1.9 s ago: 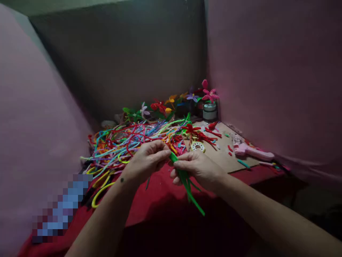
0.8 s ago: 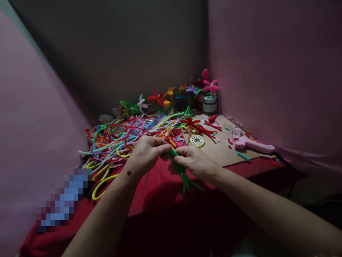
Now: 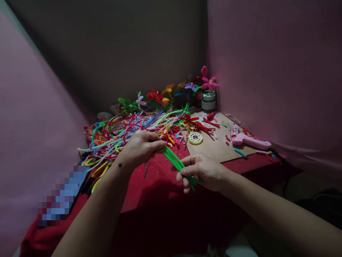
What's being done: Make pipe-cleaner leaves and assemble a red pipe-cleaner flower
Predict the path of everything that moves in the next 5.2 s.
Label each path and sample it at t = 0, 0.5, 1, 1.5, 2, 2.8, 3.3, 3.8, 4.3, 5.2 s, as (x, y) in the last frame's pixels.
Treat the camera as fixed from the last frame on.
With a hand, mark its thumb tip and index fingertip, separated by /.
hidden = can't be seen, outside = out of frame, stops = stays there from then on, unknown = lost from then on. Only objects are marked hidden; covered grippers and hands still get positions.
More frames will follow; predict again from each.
green pipe-cleaner bundle: (177, 163) (177, 167) (178, 168) (179, 168) (179, 166) (184, 173) (185, 169) (179, 165) (181, 170) (166, 146)
left hand: (168, 144)/(162, 151) (165, 146)/(159, 153) (170, 151)/(161, 158) (170, 151)/(163, 159) (168, 145)/(163, 152) (173, 151)/(168, 160) (175, 150)/(175, 160) (170, 142)/(172, 147) (172, 144)/(173, 151) (154, 128)/(152, 133)
right hand: (181, 174)/(179, 174) (180, 169)/(180, 172) (185, 175)/(184, 172) (184, 175)/(187, 180) (187, 180)/(184, 189) (176, 172)/(175, 178) (177, 167)/(176, 174) (178, 176)/(176, 186) (174, 162)/(172, 169) (159, 144)/(159, 147)

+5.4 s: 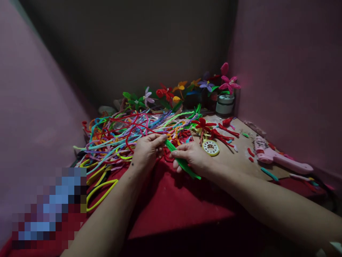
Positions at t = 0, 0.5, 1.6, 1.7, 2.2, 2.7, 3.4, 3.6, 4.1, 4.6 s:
green pipe-cleaner bundle: (180, 159) (176, 156) (171, 151) (172, 153) (173, 152) (174, 153) (171, 155) (171, 154) (173, 150) (170, 147)
left hand: (167, 136)/(165, 141) (170, 137)/(168, 142) (173, 145)/(165, 153) (174, 146)/(165, 154) (170, 141)/(163, 148) (168, 139)/(163, 147) (160, 138)/(155, 143) (159, 137)/(155, 143) (177, 146)/(171, 153) (177, 145)/(171, 156)
right hand: (171, 155)/(171, 158) (173, 161)/(172, 164) (174, 162)/(173, 166) (174, 162)/(171, 165) (175, 160)/(175, 165) (175, 162)/(176, 167) (174, 164)/(176, 170) (174, 163)/(175, 169) (177, 159)/(177, 164) (175, 157)/(176, 162)

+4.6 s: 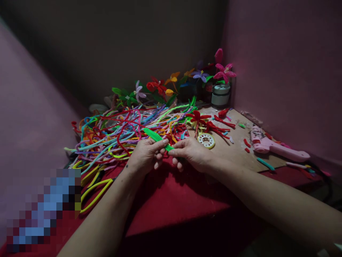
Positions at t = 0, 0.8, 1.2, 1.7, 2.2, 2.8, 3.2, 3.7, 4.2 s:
green pipe-cleaner bundle: (162, 143) (163, 142) (163, 143) (164, 143) (162, 142) (172, 151) (173, 151) (174, 151) (169, 145)
left hand: (169, 140)/(164, 152) (156, 134)/(153, 140) (156, 135)/(153, 141) (153, 134)/(151, 139) (146, 132)/(147, 134) (175, 157)/(176, 157) (176, 164)/(175, 167) (171, 156)/(170, 161) (169, 149)/(169, 154)
right hand: (168, 153)/(169, 158) (172, 150)/(175, 155) (172, 150)/(175, 155) (173, 150)/(177, 156) (174, 150)/(178, 156) (177, 156)/(178, 163) (180, 163)/(182, 168) (175, 140)/(182, 153) (174, 144)/(178, 148)

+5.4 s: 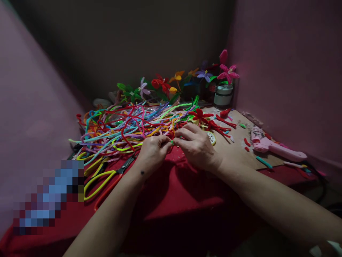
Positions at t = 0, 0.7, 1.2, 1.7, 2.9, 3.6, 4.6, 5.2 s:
green pipe-cleaner bundle: (172, 142) (170, 135) (174, 137) (176, 140) (179, 144) (179, 155) (159, 130) (167, 139)
left hand: (172, 144)/(172, 149) (168, 138)/(169, 140) (171, 141)/(172, 145) (174, 144)/(174, 150) (177, 146)/(178, 150) (173, 148)/(171, 154) (168, 136)/(167, 139) (158, 125)/(160, 133)
right hand: (176, 143)/(173, 144) (176, 140)/(175, 140) (177, 144)/(179, 149) (182, 150)/(178, 149) (186, 145)/(186, 150) (175, 152)/(179, 158) (169, 142)/(173, 147) (173, 150)/(181, 152)

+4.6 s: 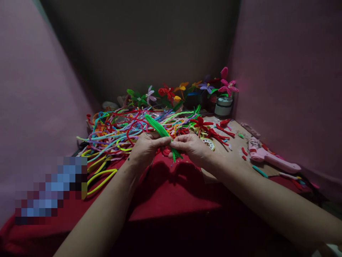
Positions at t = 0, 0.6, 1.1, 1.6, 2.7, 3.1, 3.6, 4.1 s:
green pipe-cleaner bundle: (162, 133) (169, 142) (169, 143) (179, 129) (185, 131) (185, 130) (185, 130) (189, 128)
left hand: (170, 139)/(169, 142) (162, 129)/(163, 136) (162, 129)/(162, 137) (184, 149)/(180, 153) (185, 151)/(188, 153) (181, 151)/(182, 151) (178, 148)/(177, 147) (180, 143)/(178, 146)
right hand: (171, 144)/(174, 150) (174, 152)/(182, 155) (173, 152)/(178, 156) (181, 140)/(183, 139) (181, 140)/(186, 145) (180, 140)/(183, 146) (181, 139)/(185, 144) (183, 136)/(187, 141)

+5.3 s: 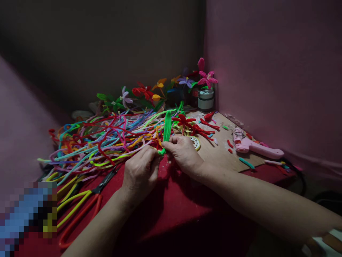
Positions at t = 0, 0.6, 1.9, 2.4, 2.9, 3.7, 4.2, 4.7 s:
green pipe-cleaner bundle: (167, 131) (151, 149) (165, 136) (165, 137) (164, 137) (152, 153) (152, 164) (160, 137)
left hand: (161, 158)/(162, 161) (151, 141)/(150, 150) (160, 158)/(160, 161) (161, 159)/(160, 165) (161, 160)/(160, 167) (160, 148)/(159, 151) (147, 142)/(145, 147) (163, 156)/(161, 168)
right hand: (162, 143)/(168, 150) (152, 165)/(159, 168) (160, 148)/(166, 154) (159, 149)/(165, 155) (158, 150)/(165, 155) (157, 166)/(159, 169) (154, 174)/(163, 175) (157, 151)/(162, 155)

